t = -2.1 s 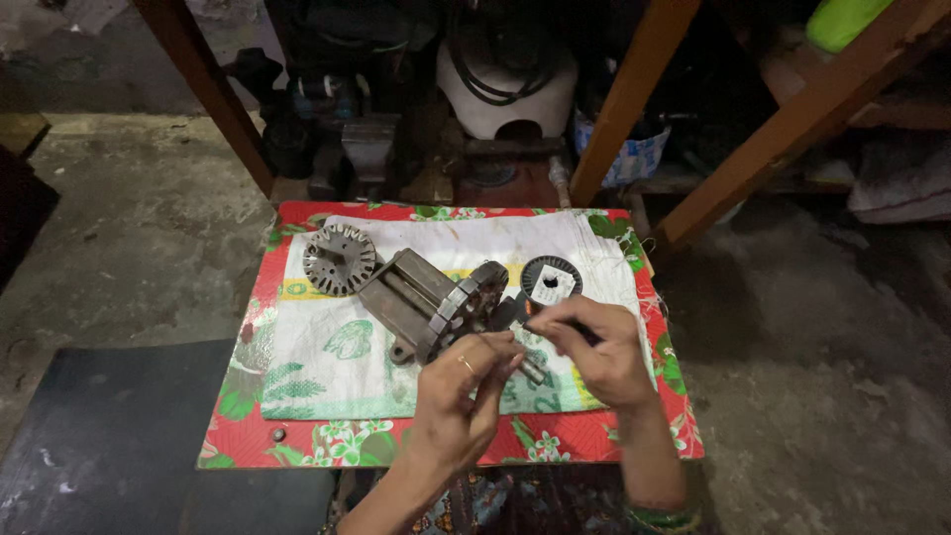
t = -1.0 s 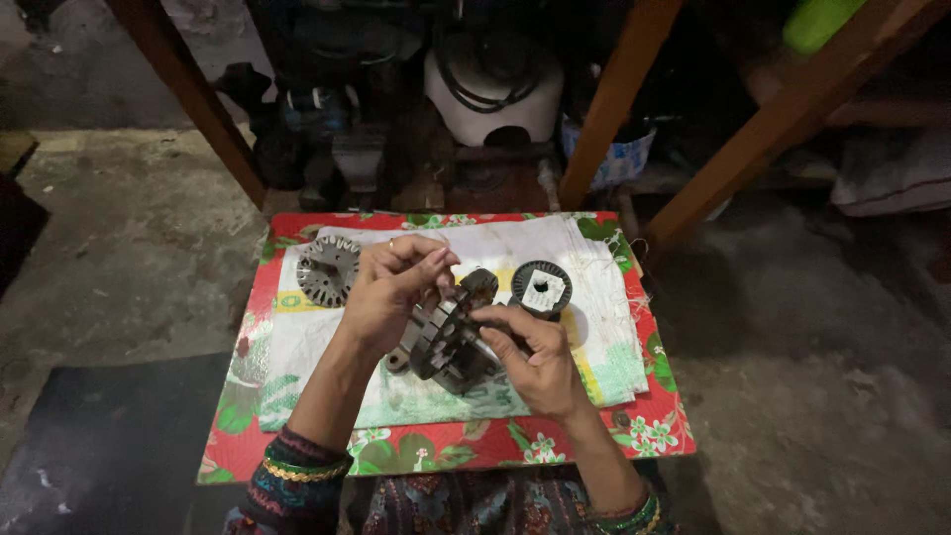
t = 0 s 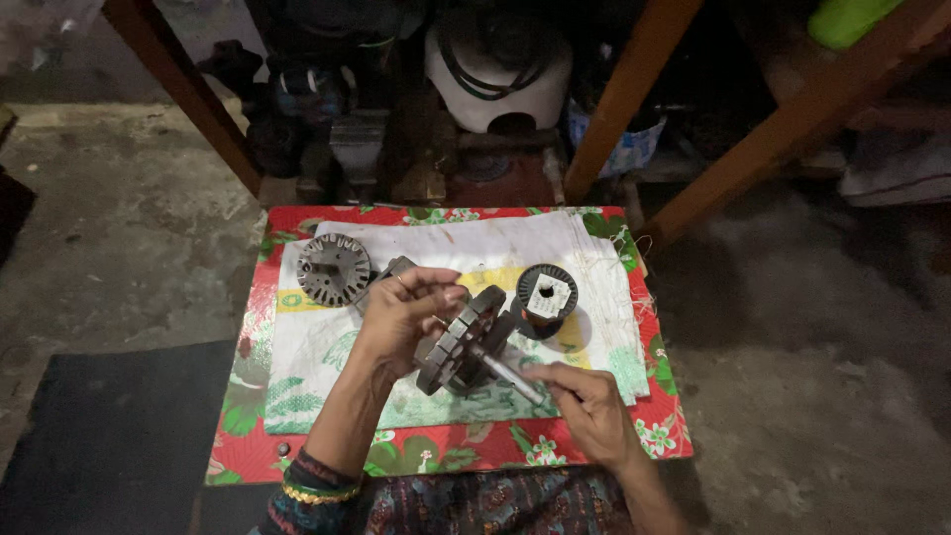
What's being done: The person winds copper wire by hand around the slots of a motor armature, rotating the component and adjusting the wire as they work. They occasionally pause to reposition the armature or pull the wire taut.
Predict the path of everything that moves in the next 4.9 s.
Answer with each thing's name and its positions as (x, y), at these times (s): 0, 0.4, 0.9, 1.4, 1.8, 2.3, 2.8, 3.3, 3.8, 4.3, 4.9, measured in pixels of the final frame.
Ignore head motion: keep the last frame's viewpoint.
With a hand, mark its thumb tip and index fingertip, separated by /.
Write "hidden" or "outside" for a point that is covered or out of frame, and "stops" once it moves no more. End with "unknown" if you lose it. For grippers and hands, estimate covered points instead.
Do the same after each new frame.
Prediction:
slotted motor armature with steel shaft: (462, 340) (462, 340) (462, 340) (462, 340) (462, 340) (462, 340) (462, 340) (473, 328) (465, 325) stops
thin copper wire strand: (498, 339) (546, 367) (500, 357) (475, 306) (467, 303) (481, 305) (498, 335) (547, 330) (517, 331) (507, 306) (483, 317)
left hand: (447, 297)/(447, 282) (493, 359)/(497, 335) (499, 388)/(505, 382) (465, 274)/(471, 281) (445, 270)/(453, 277) (452, 277)/(456, 285) (450, 291)/(448, 276) (487, 309)/(479, 279) (481, 312)/(459, 271) (478, 313)/(453, 270) (474, 317)/(465, 288)
right hand: (559, 390)/(528, 372) (606, 415)/(583, 411) (527, 394)/(498, 340) (492, 343)/(487, 331) (489, 350)/(485, 332) (517, 334)/(504, 330) (545, 380)/(530, 363) (604, 350)/(591, 348) (548, 345)/(542, 346) (534, 326)/(525, 311) (490, 335)/(492, 318)

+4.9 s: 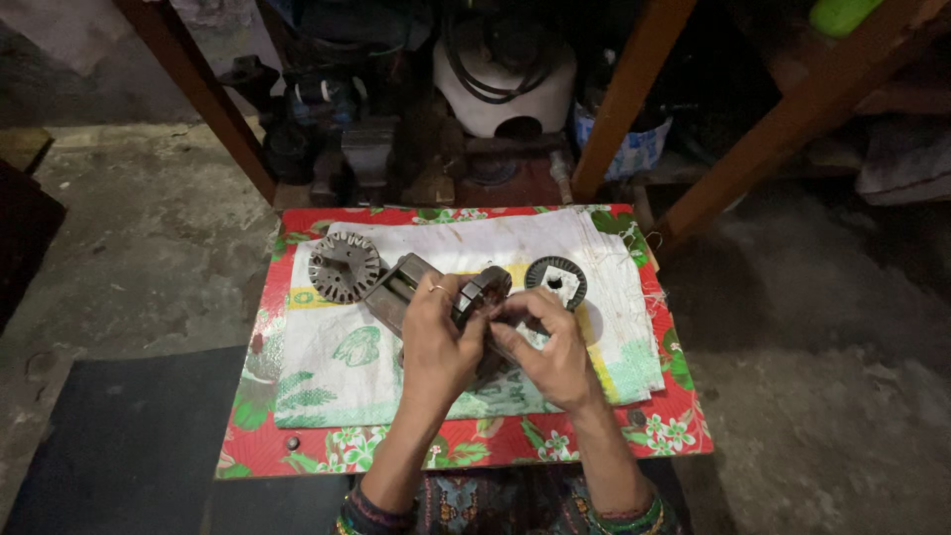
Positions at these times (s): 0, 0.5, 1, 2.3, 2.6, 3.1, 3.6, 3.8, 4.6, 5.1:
thin copper wire strand: (492, 314) (503, 304) (519, 317) (472, 290) (468, 291) (468, 289) (464, 289) (473, 292) (505, 315) (521, 337)
left hand: (483, 311)/(474, 282) (486, 304)/(471, 283) (501, 316)/(467, 269) (449, 260)/(447, 264) (439, 260)/(438, 262) (439, 260)/(436, 260) (435, 255)/(430, 256) (446, 268)/(443, 271) (446, 281)/(448, 269) (513, 368)/(519, 347)
right hand: (499, 332)/(502, 314) (507, 315)/(498, 311) (529, 326)/(527, 324) (493, 323)/(487, 313) (490, 329)/(484, 313) (493, 328)/(483, 314) (496, 325)/(486, 319) (511, 317)/(494, 318) (558, 323)/(539, 338) (571, 319)/(546, 326)

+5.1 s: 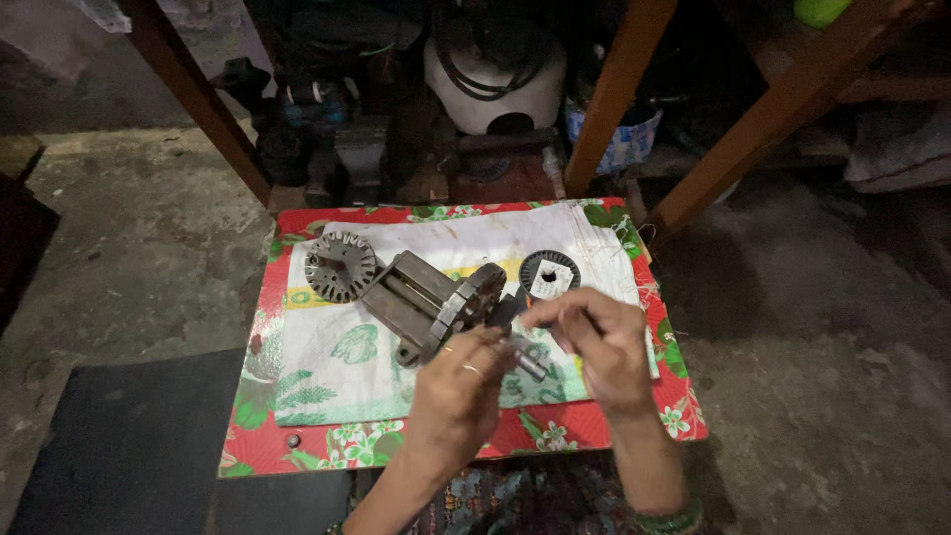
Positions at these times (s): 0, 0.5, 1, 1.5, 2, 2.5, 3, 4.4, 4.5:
slotted motor armature with steel shaft: (464, 315) (464, 315) (464, 315) (464, 315) (464, 315) (464, 315) (464, 315) (470, 334) (470, 335)
thin copper wire strand: (517, 330) (480, 295) (463, 286) (473, 292) (476, 297) (484, 282) (490, 291) hidden hidden
left hand: (510, 361)/(515, 340) (469, 283)/(471, 288) (440, 251)/(444, 259) (459, 273)/(455, 260) (459, 282)/(459, 283) (455, 274)/(456, 283) (462, 280)/(463, 288) (504, 378)/(445, 333) (502, 378)/(459, 337)
right hand: (566, 310)/(541, 318) (501, 309)/(486, 308) (507, 313)/(488, 316) (508, 313)/(489, 314) (500, 314)/(488, 311) (507, 288)/(505, 289) (515, 303)/(511, 298) (515, 272)/(476, 294) (510, 273)/(478, 296)

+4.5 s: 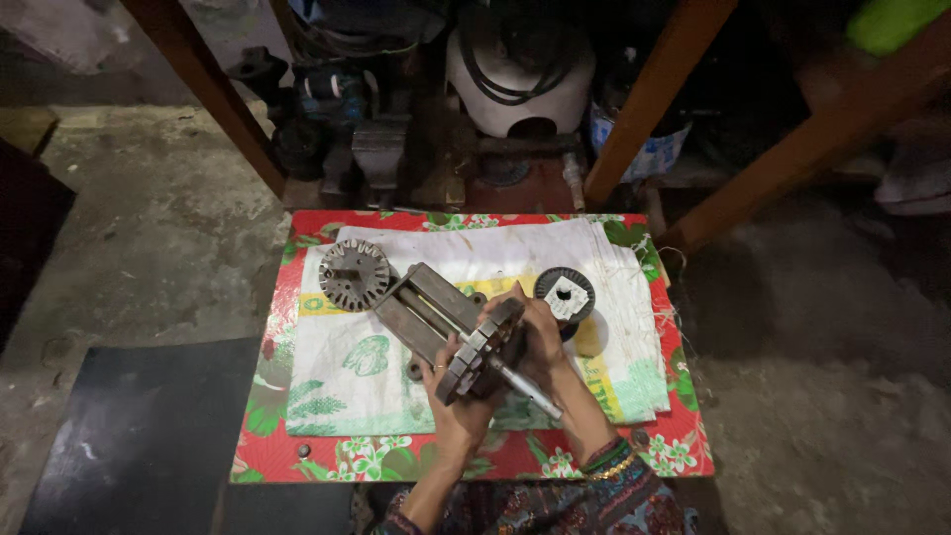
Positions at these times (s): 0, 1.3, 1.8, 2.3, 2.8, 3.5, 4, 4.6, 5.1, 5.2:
slotted motor armature with steel shaft: (480, 351) (479, 303) stops
flat grey metal vise: (441, 327) (449, 290) stops
thin copper wire strand: hidden hidden hidden (541, 314) (535, 336) (495, 312) (486, 273) (478, 266) stops
left hand: (508, 387)/(467, 343) (487, 358)/(458, 304) (444, 347)/(433, 300) (493, 340)/(504, 299) (522, 355)/(524, 350) (487, 315)/(490, 320) (477, 229)/(475, 241) (464, 224)/(463, 237) (456, 224)/(454, 236) (453, 226)/(449, 236)
right hand: (523, 284)/(489, 305) (557, 275)/(529, 275) (519, 303)/(501, 314) (566, 321)/(559, 324) (556, 356)/(548, 335) (504, 325)/(498, 307) (498, 322)/(497, 305) (495, 328)/(492, 304) stops

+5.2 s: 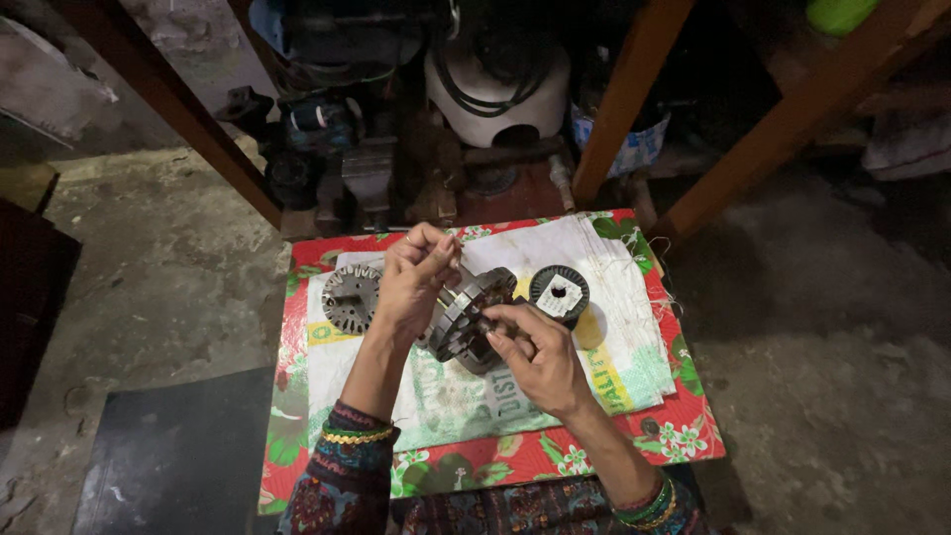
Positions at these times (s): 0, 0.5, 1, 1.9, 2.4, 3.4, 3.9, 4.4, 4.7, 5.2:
thin copper wire strand: (471, 279) (494, 283) (526, 337) (479, 313) (476, 284) (513, 309) (589, 324) (599, 349) (568, 346) (605, 310)
left hand: (447, 240)/(445, 250) (466, 270)/(465, 274) (455, 267)/(451, 250) (463, 306)/(469, 310) (460, 247)/(462, 257) (469, 280)/(467, 280) (513, 319)/(515, 298) (580, 431)/(592, 405) (588, 449)/(599, 418) (600, 456)/(607, 427)
right hand: (495, 337)/(490, 314) (560, 312)/(541, 326) (570, 342)/(566, 369) (506, 320)/(489, 319) (514, 322)/(496, 322) (552, 332)/(561, 357) (644, 340)/(646, 355) (619, 323)/(624, 311) (566, 291)/(566, 304) (666, 216)/(642, 215)

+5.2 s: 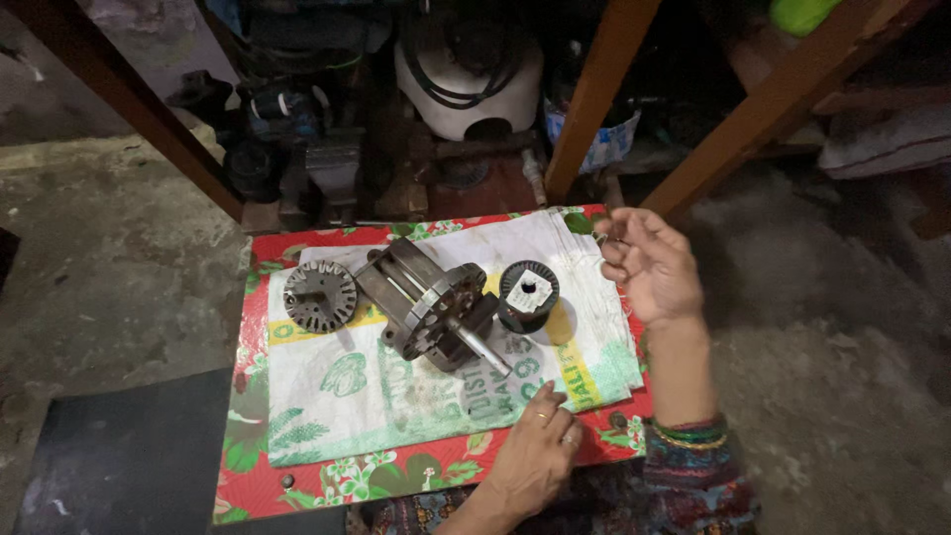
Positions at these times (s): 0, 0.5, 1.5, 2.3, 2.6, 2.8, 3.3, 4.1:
black spool of copper wire with white label: (526, 296) (526, 296) (526, 296) (526, 296) (526, 296) (526, 296) (514, 234) (539, 255)
thin copper wire strand: (576, 305) (523, 308) (583, 319) (599, 332) (574, 370) (581, 365) hidden hidden
left hand: (571, 450)/(578, 421) (568, 469)/(571, 426) (561, 523)/(571, 515) (610, 389)/(613, 396) (628, 436)/(615, 438) (621, 444)/(605, 449) (602, 513)/(593, 511) (592, 524)/(586, 519)
right hand: (635, 211)/(612, 210) (524, 209)/(512, 214) (601, 197)/(602, 180) (597, 271)/(584, 268) (525, 289)/(510, 287) (562, 225)/(540, 226) (517, 238)/(536, 216) (522, 276)/(553, 248)

